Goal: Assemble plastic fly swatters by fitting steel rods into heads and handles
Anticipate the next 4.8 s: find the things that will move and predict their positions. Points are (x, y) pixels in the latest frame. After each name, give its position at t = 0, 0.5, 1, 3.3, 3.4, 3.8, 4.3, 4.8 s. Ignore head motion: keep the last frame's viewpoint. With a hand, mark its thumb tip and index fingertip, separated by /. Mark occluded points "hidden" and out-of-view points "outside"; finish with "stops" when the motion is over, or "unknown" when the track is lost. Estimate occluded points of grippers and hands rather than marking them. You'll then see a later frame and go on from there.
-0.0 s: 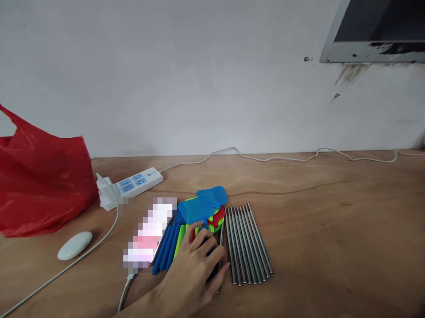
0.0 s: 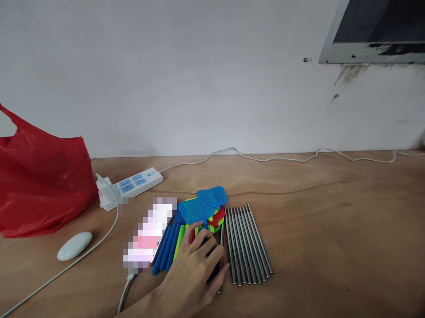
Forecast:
steel rod: (221, 250) (222, 250) (224, 248) hidden (308, 225) (282, 218) (279, 226) (279, 227)
blue swatter head: (213, 197) (213, 197) (213, 197) (211, 196) (212, 197) (213, 206) (210, 209) (209, 211)
left hand: (226, 260)/(224, 266) (225, 267)/(220, 274) (215, 258)/(216, 263) (214, 216)/(213, 203) (214, 215)/(214, 205) (213, 219)/(212, 214) (209, 224)/(207, 216) (209, 226)/(206, 217)

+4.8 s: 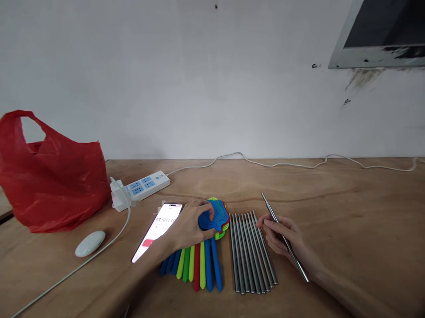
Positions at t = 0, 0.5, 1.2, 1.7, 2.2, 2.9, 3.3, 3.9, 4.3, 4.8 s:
steel rod: (284, 237) (286, 236) (275, 259) (276, 262) (274, 264) (282, 245) (284, 243) (264, 216) (259, 226) (250, 233)
blue swatter head: (214, 216) (213, 213) (215, 213) (213, 214) (213, 215) (236, 185) (240, 184) (315, 200) (314, 197) (300, 209)
blue plastic handle: (216, 265) (216, 265) (216, 265) (216, 265) (216, 265) (216, 265) (216, 265) (226, 248) (220, 248) (222, 250)
left hand: (214, 230)/(211, 222) (211, 218)/(216, 214) (219, 224)/(229, 222) (218, 231)/(230, 226) (220, 231)/(232, 227) (231, 276)/(213, 235) (232, 278)/(218, 236) (232, 254)/(232, 245) (226, 251)/(233, 241) (227, 252)/(232, 246)
right hand: (264, 219)/(260, 229) (272, 211)/(262, 227) (254, 238)/(247, 258) (252, 240)/(243, 261) (249, 240)/(242, 260) (263, 216)/(257, 230) (264, 214)/(259, 228) (280, 207)/(272, 212) (277, 211)/(271, 215) (269, 217)/(257, 220)

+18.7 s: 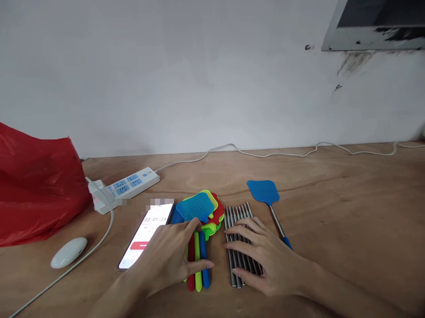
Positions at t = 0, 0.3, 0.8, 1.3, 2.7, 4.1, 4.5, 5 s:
blue plastic handle: (204, 258) (204, 258) (204, 258) (201, 257) (211, 256) (208, 250) (209, 255) (222, 239)
steel rod: (230, 247) (230, 247) (230, 247) (230, 257) (258, 212) (255, 222) (251, 235) (255, 216)
bunch of steel rods: (247, 245) (247, 245) (247, 245) (245, 248) (263, 256) stops
left hand: (212, 262)/(200, 232) (213, 262)/(204, 234) (208, 259)/(202, 239) (202, 247)/(198, 240) (217, 259)/(212, 256) (214, 251)/(217, 247) (215, 256)/(220, 252) (216, 252)/(215, 248)
right hand: (236, 275)/(224, 252) (236, 271)/(225, 251) (246, 256)/(225, 260) (237, 259)/(226, 263) (257, 208)/(253, 211) (253, 221)/(256, 221) (240, 246)/(239, 240) (261, 211)/(255, 215)

